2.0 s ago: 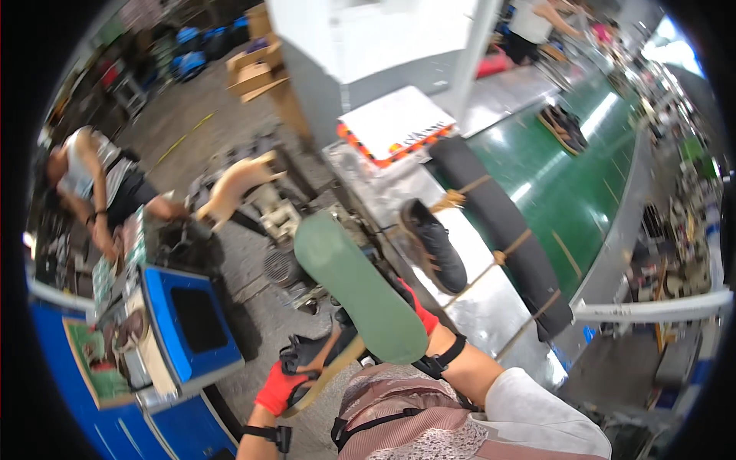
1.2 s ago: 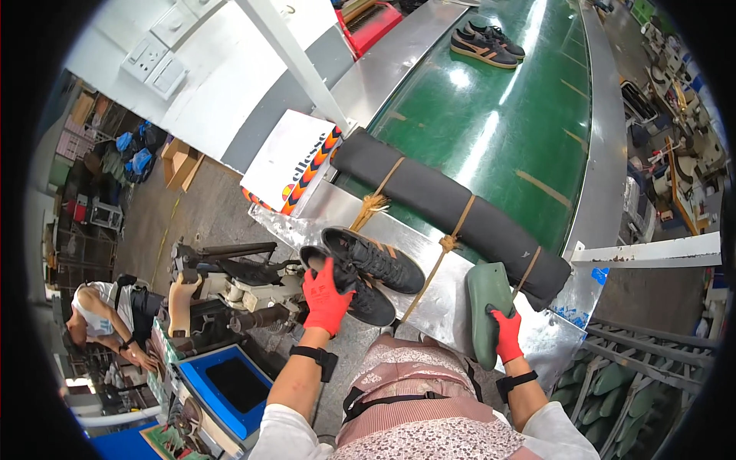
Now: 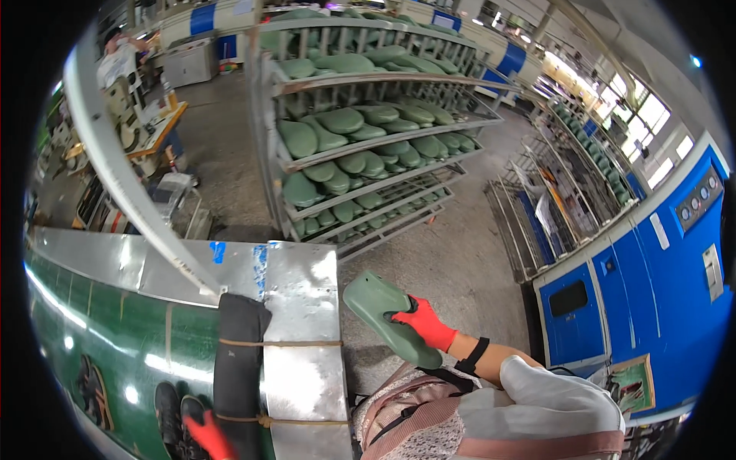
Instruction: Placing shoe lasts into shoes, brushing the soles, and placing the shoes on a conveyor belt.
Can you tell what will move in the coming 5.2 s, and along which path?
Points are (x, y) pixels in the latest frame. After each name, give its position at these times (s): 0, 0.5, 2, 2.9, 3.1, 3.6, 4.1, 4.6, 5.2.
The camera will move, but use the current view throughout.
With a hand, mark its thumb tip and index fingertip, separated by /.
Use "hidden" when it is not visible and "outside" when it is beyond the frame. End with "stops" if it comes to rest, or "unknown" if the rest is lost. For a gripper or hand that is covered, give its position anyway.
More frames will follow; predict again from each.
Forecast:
black sneaker with tan stripes: (194, 423) (148, 404) stops
black sneaker with tan stripes: (168, 419) (129, 390) stops
green shoe last: (389, 319) (440, 249) hidden hidden hidden hidden hidden hidden hidden
brown sneaker with cream stripes: hidden hidden hidden (599, 427) (599, 427) (591, 430) (595, 431) (561, 444) outside
brown sneaker with cream stripes: hidden hidden hidden (603, 441) (603, 441) (594, 446) outside (447, 434) (320, 448)
green shoe last: hidden hidden hidden (613, 417) (613, 417) (604, 419) (599, 432) (563, 450) outside
green shoe last: hidden hidden hidden (616, 429) (616, 429) (604, 437) outside outside outside
left hand: (212, 409)/(194, 406) (455, 281)/(443, 268) (455, 185)/(439, 195) (559, 371)/(556, 373) (569, 389)/(568, 393) (582, 435)/(583, 425) (583, 430)/(586, 428) (575, 422)/(574, 428) (494, 443)/(491, 450)
right hand: (396, 317)/(397, 304) (445, 244)/(440, 242) (432, 145)/(428, 142) (507, 392)/(499, 403) (542, 417)/(534, 436) (579, 444)/(583, 456) (558, 453)/outside (454, 433)/(425, 428) (326, 445)/(293, 449)

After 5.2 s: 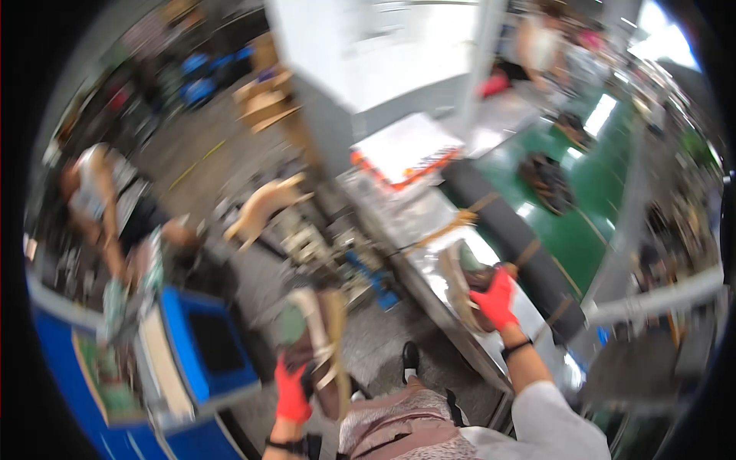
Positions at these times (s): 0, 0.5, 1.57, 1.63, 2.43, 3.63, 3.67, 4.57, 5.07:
brown sneaker with cream stripes: (319, 351) (363, 300) (336, 295) (340, 292) (328, 352) (418, 226) stops
brown sneaker with cream stripes: (474, 285) (472, 284) (472, 284) (472, 284) (472, 284) (479, 289) (477, 290) (348, 283) (338, 292)
green shoe last: (293, 325) (325, 274) hidden hidden (297, 265) (514, 313) (513, 312) (524, 318) (524, 318)
green shoe last: (469, 258) (463, 257) (463, 257) (463, 257) (463, 257) (465, 260) (463, 260) (318, 282) hidden
left hand: (305, 370)/(299, 358) (340, 297)/(357, 282) (320, 303)/(335, 282) (317, 302)/(335, 282) (303, 390)/(297, 366) (484, 303)/(461, 283) (481, 298)/(459, 282) (328, 284)/(350, 266) (338, 313)/(355, 300)
right hand: (470, 291)/(491, 267) (358, 286)/(377, 232) (306, 296)/(304, 242) (309, 296)/(308, 240) (343, 287)/(328, 281) (508, 326)/(525, 314) (507, 327)/(525, 315) (330, 272)/(343, 219) (307, 302)/(309, 242)

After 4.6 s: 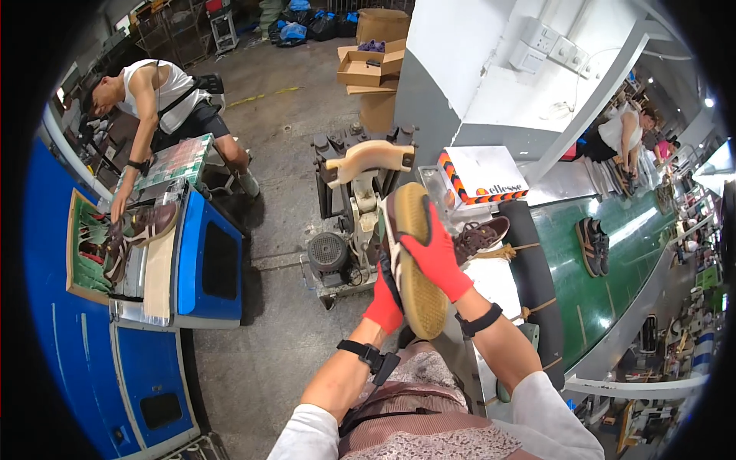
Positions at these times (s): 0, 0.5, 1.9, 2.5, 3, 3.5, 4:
brown sneaker with cream stripes: (477, 239) (477, 239) (477, 239) (477, 239) (460, 255) (475, 266) (558, 250)
brown sneaker with cream stripes: (414, 260) (418, 261) hidden (494, 308) (521, 277) (536, 280) (591, 241)
green shoe last: (523, 345) (523, 345) (523, 345) (523, 345) (514, 367) (511, 362) (505, 355)
green shoe last: (385, 247) hidden (367, 246) (571, 302) (541, 359) (546, 348) (545, 323)
left hand: (388, 253)/(412, 248) (377, 285)/(396, 280) (387, 314)/(391, 296) (435, 303)/(434, 274) (477, 261)/(475, 240) (488, 261)/(484, 245) (573, 235)/(562, 235)
right hand: (402, 243)/(432, 203) (368, 260)/(394, 208) (367, 245)/(360, 248) (505, 338)/(544, 312) (505, 375)/(513, 367) (496, 355)/(510, 352) (498, 350)/(512, 356)

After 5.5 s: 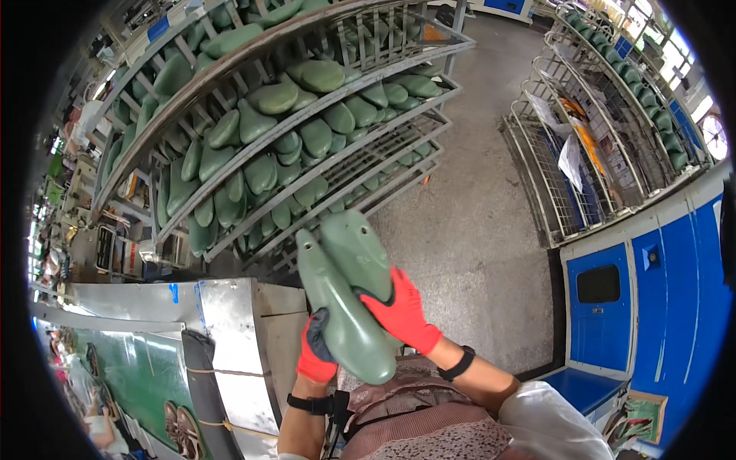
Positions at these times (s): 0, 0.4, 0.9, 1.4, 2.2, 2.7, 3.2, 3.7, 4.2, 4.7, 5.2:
green shoe last: (360, 259) (441, 189) (446, 124) (431, 125) hidden hidden hidden hidden hidden hidden hidden
green shoe last: (343, 313) (400, 205) (408, 114) (420, 126) hidden hidden hidden hidden hidden hidden hidden
brown sneaker with green last inside: hidden hidden hidden hidden hidden outside outside outside outside outside (253, 435)
left hand: (318, 313)/(334, 303) (391, 237)/(390, 218) (410, 114)/(394, 106) (400, 108)/(383, 111) (406, 108)/(392, 125) (490, 351)/(489, 354) (551, 429)/(549, 426) outside outside/(576, 457) outside outside
right hand: (362, 296)/(383, 260) (437, 190)/(447, 177) (444, 108)/(443, 117) (415, 106)/(411, 103) (470, 101)/(469, 94) (428, 267)/(415, 270) outside outside outside outside (252, 432)/(234, 429)

